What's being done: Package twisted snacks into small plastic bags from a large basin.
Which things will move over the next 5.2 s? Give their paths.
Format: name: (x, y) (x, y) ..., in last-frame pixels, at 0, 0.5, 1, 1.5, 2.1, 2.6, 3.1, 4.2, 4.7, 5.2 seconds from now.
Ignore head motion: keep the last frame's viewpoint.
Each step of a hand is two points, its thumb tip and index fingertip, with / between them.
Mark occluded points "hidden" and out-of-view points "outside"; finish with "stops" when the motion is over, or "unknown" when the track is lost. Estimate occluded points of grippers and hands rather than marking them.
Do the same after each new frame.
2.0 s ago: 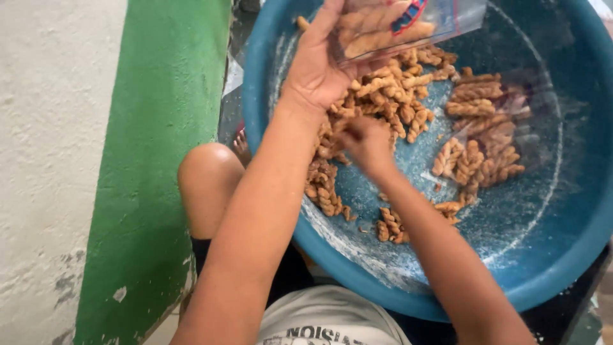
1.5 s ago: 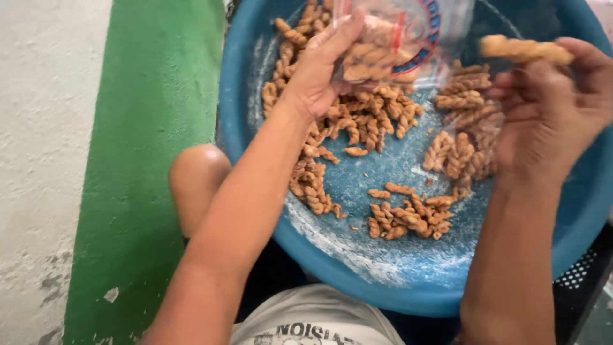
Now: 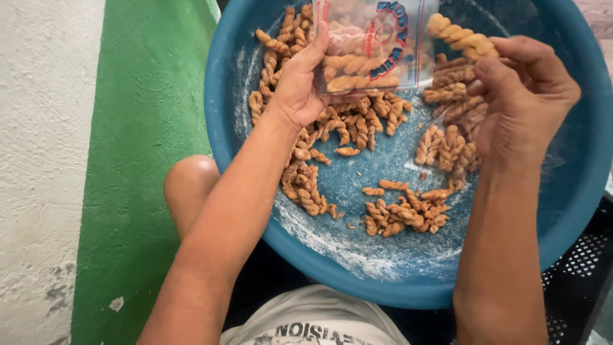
clear printed snack bag: (372, 46) (387, 59) (395, 92) (330, 41) (310, 25) (374, 60) (416, 94) (351, 46) (331, 42) (330, 50)
twisted snack: (463, 38) (440, 61) hidden hidden hidden hidden hidden hidden hidden hidden
left hand: (326, 32)/(349, 35) (345, 45)/(363, 55) (377, 81)/(383, 79) (302, 15)/(307, 14) (268, 4)/outside (326, 24)/(361, 32) (380, 61)/(411, 75) (296, 12)/(338, 13) (286, 14)/(322, 1) (279, 15)/(319, 9)
right hand: (479, 63)/(498, 49) (438, 73)/(455, 59) (403, 84)/(412, 72) (406, 48)/(408, 36) (299, 124)/(308, 127) (451, 89)/(457, 92) (457, 83)/(466, 81) (361, 146)/(355, 137) (304, 180)/(308, 164) (353, 154)/(357, 156)

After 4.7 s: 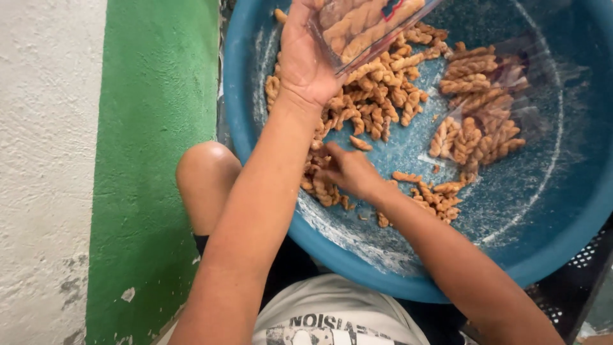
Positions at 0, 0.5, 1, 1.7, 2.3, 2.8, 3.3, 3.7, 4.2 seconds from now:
clear printed snack bag: (369, 27) (368, 36) (371, 28) (424, 72) (423, 94) (421, 77) (424, 83) (433, 82) (454, 109)
left hand: outside outside outside (386, 32)/(407, 51) (415, 54)/(425, 75) (419, 70)/(414, 57) (437, 89)/(432, 73) (437, 76)/(413, 60) (379, 107)/(397, 84)
right hand: (319, 171)/(322, 155) (368, 146)/(371, 148) (349, 151)/(351, 149) (471, 73)/(482, 67) (421, 97)/(440, 87) (508, 50)/(473, 61) (435, 78)/(441, 81) (444, 77)/(454, 77) (455, 97)/(465, 94)

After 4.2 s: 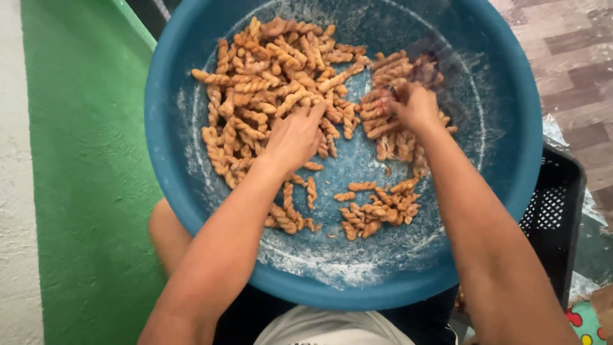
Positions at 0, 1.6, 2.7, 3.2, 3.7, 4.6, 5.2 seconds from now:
left hand: (315, 128)/(326, 104) (314, 152)/(313, 148) (271, 219)/(278, 195) (286, 239)/(293, 225) (288, 238)/(300, 225) (305, 253)/(313, 237) (301, 280)/(303, 235)
right hand: (389, 100)/(398, 94) (527, 231)/(542, 222) (375, 308)/(389, 320) unknown

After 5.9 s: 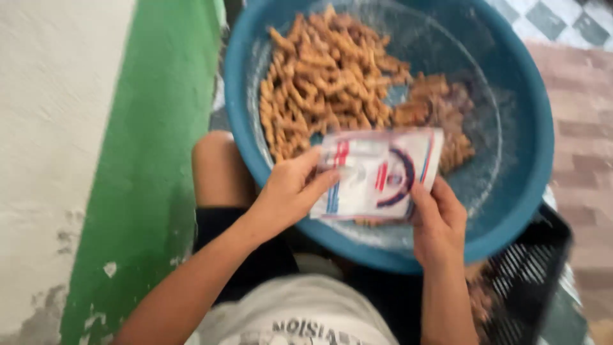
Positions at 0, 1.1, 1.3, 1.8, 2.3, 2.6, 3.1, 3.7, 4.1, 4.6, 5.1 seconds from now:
stack of empty printed plastic bags: (375, 175) (347, 22) (331, 29) (338, 37) (346, 45) (340, 46) (371, 60) (362, 52) (352, 43) stops
clear printed snack bag: hidden hidden hidden hidden hidden hidden hidden (372, 81) (355, 44) (371, 70) (377, 76)
left hand: (334, 177)/(328, 174) (323, 28)/(321, 28) (305, 53)/(306, 49) (300, 30)/(300, 37) (314, 33)/(315, 34) (326, 32)/(307, 30) (381, 46)/(374, 50) (350, 70)/(363, 48) (334, 56)/(350, 30) (362, 67)/(352, 73) (378, 91)/(370, 104)
right hand: (415, 186)/(414, 185) (364, 205)/(369, 186) (362, 204)/(365, 191) (362, 207)/(364, 197) (363, 208)/(365, 202) (361, 209)/(364, 202) (379, 189)/(378, 180) (375, 84)/(377, 92) (332, 128)/(338, 125) (416, 100)/(435, 89) (378, 122)/(376, 105)

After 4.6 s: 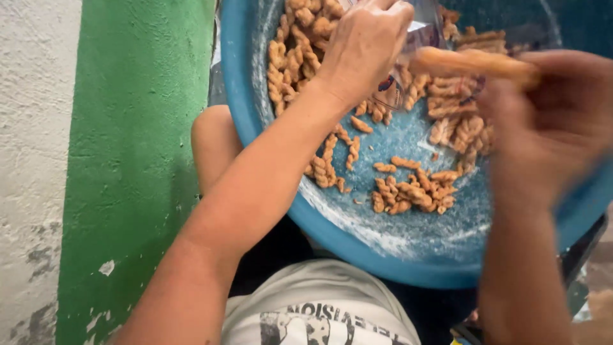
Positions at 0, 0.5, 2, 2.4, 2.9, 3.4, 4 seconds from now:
clear printed snack bag: (417, 27) (422, 34) (485, 50) outside outside (485, 38) (493, 59)
twisted snack: (474, 65) hidden (434, 70) (406, 27) outside hidden hidden
left hand: (404, 22)/(390, 31) (422, 57)/(407, 74) (416, 28)/(417, 31) outside outside (425, 32)/outside (443, 61)/(448, 14)
right hand: (480, 80)/(516, 68) (415, 97)/(416, 76) (453, 99)/(473, 94) (330, 111)/(335, 98) (511, 70)/(509, 57) (487, 71)/(507, 94) (493, 60)/(499, 67)

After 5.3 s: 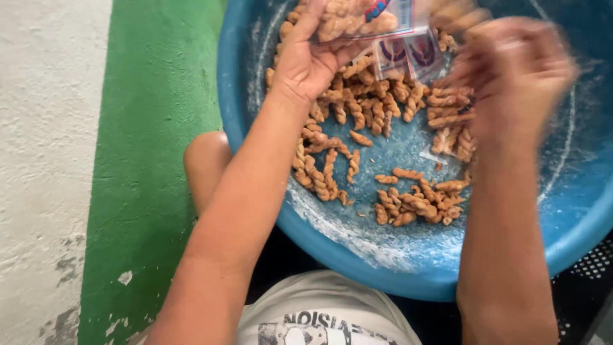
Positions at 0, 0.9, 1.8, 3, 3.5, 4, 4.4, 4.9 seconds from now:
clear printed snack bag: (369, 19) (406, 47) (362, 20) (394, 43) (384, 37) (395, 35) (422, 54) (426, 69)
twisted snack: hidden hidden hidden hidden (349, 119) (505, 20) hidden hidden
left hand: (318, 4)/(344, 4) (363, 17)/(381, 20) outside (344, 8)/(374, 7) outside outside (361, 14)/(391, 21) (390, 28)/(421, 43)
right hand: (475, 43)/(485, 44) (455, 49)/(451, 56) (446, 41)/(449, 41) (433, 79)/(424, 68) (369, 109)/(364, 108) (544, 26)/(550, 31) (480, 39)/(495, 39) (469, 36)/(478, 45)

